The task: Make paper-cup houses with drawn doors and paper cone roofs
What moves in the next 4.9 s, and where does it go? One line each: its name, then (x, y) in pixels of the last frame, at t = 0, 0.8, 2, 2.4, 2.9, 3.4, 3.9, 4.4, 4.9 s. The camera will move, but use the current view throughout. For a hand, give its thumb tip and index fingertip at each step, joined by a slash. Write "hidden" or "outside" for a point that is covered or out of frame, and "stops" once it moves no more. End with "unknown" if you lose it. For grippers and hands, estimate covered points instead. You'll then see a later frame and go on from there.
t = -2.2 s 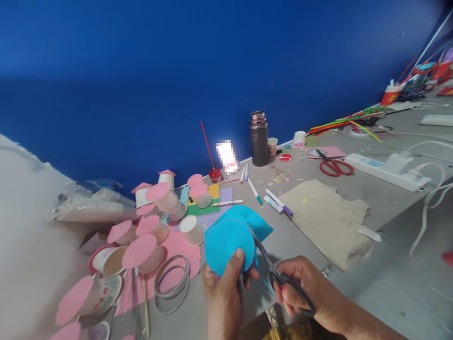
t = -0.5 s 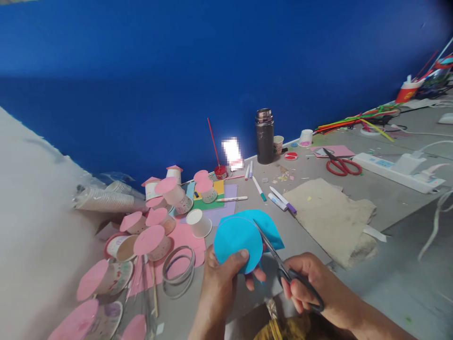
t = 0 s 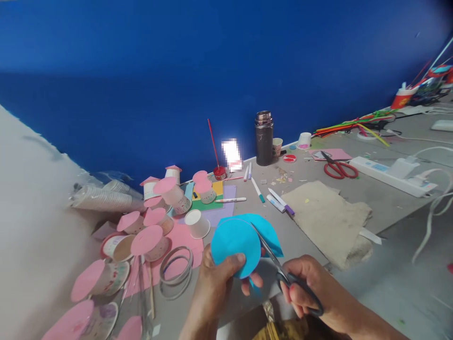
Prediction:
black-handled scissors: (282, 271) (284, 273) (282, 276) (282, 277) (283, 278) stops
blue paper offcut: (271, 236) (273, 242) (271, 247) (274, 250) (275, 252) (276, 255) (270, 261) (270, 265) (274, 258)
left hand: (248, 252)/(255, 246) (249, 257)/(257, 253) (244, 249)/(248, 266) (249, 253)/(254, 268) (250, 254)/(254, 268) (248, 256)/(255, 268) (249, 256)/(256, 264) stops
right hand: (293, 293)/(289, 305) (292, 294)/(290, 306) (291, 301)/(285, 316) (292, 297)/(285, 312) (294, 299)/(288, 317) (295, 304)/(290, 319) (295, 303)/(289, 318) (295, 304)/(289, 317) (298, 305)/(291, 315)

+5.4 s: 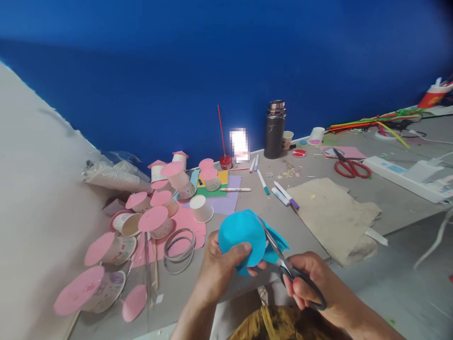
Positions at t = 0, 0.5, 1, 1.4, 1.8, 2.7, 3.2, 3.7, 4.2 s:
blue paper circle: (242, 238) (241, 239) (245, 246) (245, 246) (243, 246) (239, 249) stops
blue paper offcut: (277, 246) (274, 251) (233, 281) stops
left hand: (254, 242)/(259, 249) (251, 245)/(259, 245) (254, 256)/(263, 248) (255, 255)/(264, 248) (251, 256)/(262, 248) (246, 237)/(249, 245) stops
right hand: (295, 288)/(288, 298) (297, 292)/(293, 301) (303, 294)/(292, 301) (300, 292)/(293, 301) (297, 290)/(295, 300) (290, 292)/(291, 302) (293, 294)/(290, 303) (293, 296)/(292, 305) (292, 296)/(293, 307)

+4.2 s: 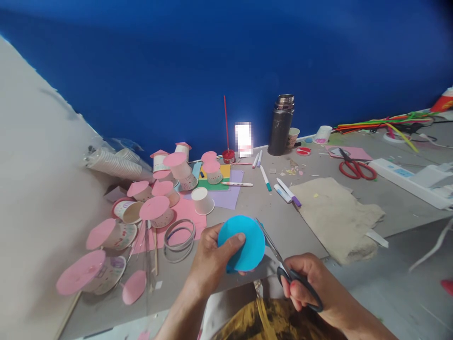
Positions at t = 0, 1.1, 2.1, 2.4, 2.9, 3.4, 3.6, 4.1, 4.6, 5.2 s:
blue paper circle: (241, 244) (231, 244) (229, 245) (232, 242) (235, 251) (199, 248) (171, 253) (222, 246) (244, 261) (243, 248)
black-handled scissors: (284, 267) (279, 268) (288, 242) (275, 221) (272, 214) (268, 220) stops
left hand: (248, 232)/(251, 240) (238, 237)/(234, 249) (228, 234)/(230, 244) (228, 236)/(233, 240) (241, 252)/(241, 246) (203, 248)/(205, 245) (171, 252)/(175, 255) (223, 247)/(225, 246) (240, 293)/(247, 251) (237, 257)/(230, 241)
right hand: (293, 290)/(290, 300) (280, 291)/(290, 300) (277, 256)/(299, 262) (277, 235)/(286, 230) (275, 224)/(284, 223) (263, 235)/(258, 225) (246, 283)/(232, 263) unknown

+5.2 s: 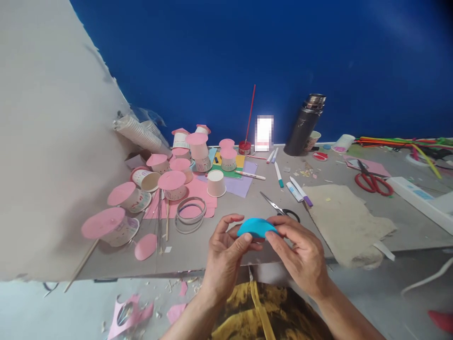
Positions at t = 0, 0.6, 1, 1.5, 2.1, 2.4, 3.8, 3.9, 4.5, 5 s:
blue paper circle: (257, 229) (261, 228) (264, 232) (267, 238) (268, 232) (266, 230) (273, 232) (268, 235) (261, 229) (246, 205)
black-handled scissors: (279, 210) (279, 210) (279, 210) (279, 210) (279, 210) (279, 210) (279, 210) (279, 210) (285, 214) (293, 211)
left hand: (253, 234)/(244, 221) (255, 234)/(247, 238) (256, 231)/(249, 239) (264, 231)/(259, 236) (259, 226)/(257, 234) (256, 226)/(255, 233) (261, 231)/(260, 234) (260, 232)/(262, 232) (252, 229)/(246, 225) (239, 202)/(234, 209)
right hand: (271, 231)/(270, 242) (275, 228)/(275, 235) (276, 231)/(278, 237) (277, 235)/(279, 243) (262, 236)/(261, 242) (261, 239)/(256, 243) (284, 239)/(282, 234) (285, 240)/(282, 243) (293, 224)/(289, 223) (293, 218)/(292, 225)

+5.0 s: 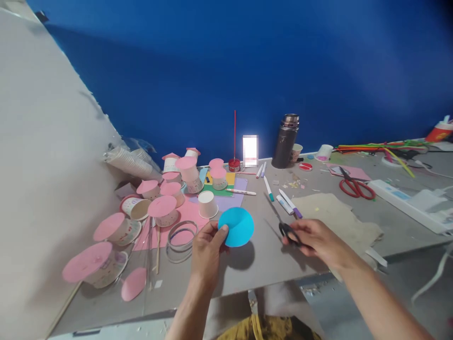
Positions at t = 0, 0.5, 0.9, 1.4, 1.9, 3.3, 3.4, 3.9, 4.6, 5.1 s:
blue paper circle: (236, 227) (243, 221) (250, 227) (249, 227) (250, 229) (247, 234) (248, 236) (245, 266) (248, 266) (250, 274)
black-handled scissors: (284, 228) (277, 272) (273, 267) (273, 270) (275, 274) (299, 237) (294, 231) (280, 225) (273, 225) (273, 225)
left hand: (228, 225)/(226, 231) (235, 219)/(230, 227) (243, 222)/(236, 230) (243, 220)/(235, 229) (244, 222)/(234, 228) (241, 231)/(231, 231) (243, 237)/(232, 235) (244, 266)/(242, 258) (251, 269)/(238, 259) (254, 279)/(244, 272)
right hand: (284, 235)/(286, 242) (277, 292)/(280, 299) (266, 287)/(276, 295) (268, 286)/(278, 299) (266, 291)/(279, 301) (295, 251)/(309, 255) (293, 247)/(305, 249) (285, 243)/(295, 239) (272, 245)/(271, 241) (254, 269)/(261, 265)

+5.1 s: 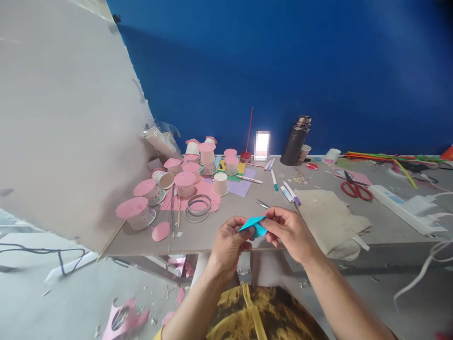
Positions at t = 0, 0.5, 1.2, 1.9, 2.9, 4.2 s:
blue paper circle: (253, 227) (251, 225) (261, 236) (248, 215) (249, 218) (247, 212)
left hand: (257, 228)/(249, 227) (258, 226)/(255, 229) (265, 226)/(263, 233) (248, 202)/(246, 209) (250, 206)/(247, 211) (248, 202)/(246, 209)
right hand: (257, 220)/(262, 224) (259, 227)/(267, 237) (269, 231)/(277, 239) (254, 211)/(260, 221) (254, 207)/(256, 214) (271, 191)/(271, 197)

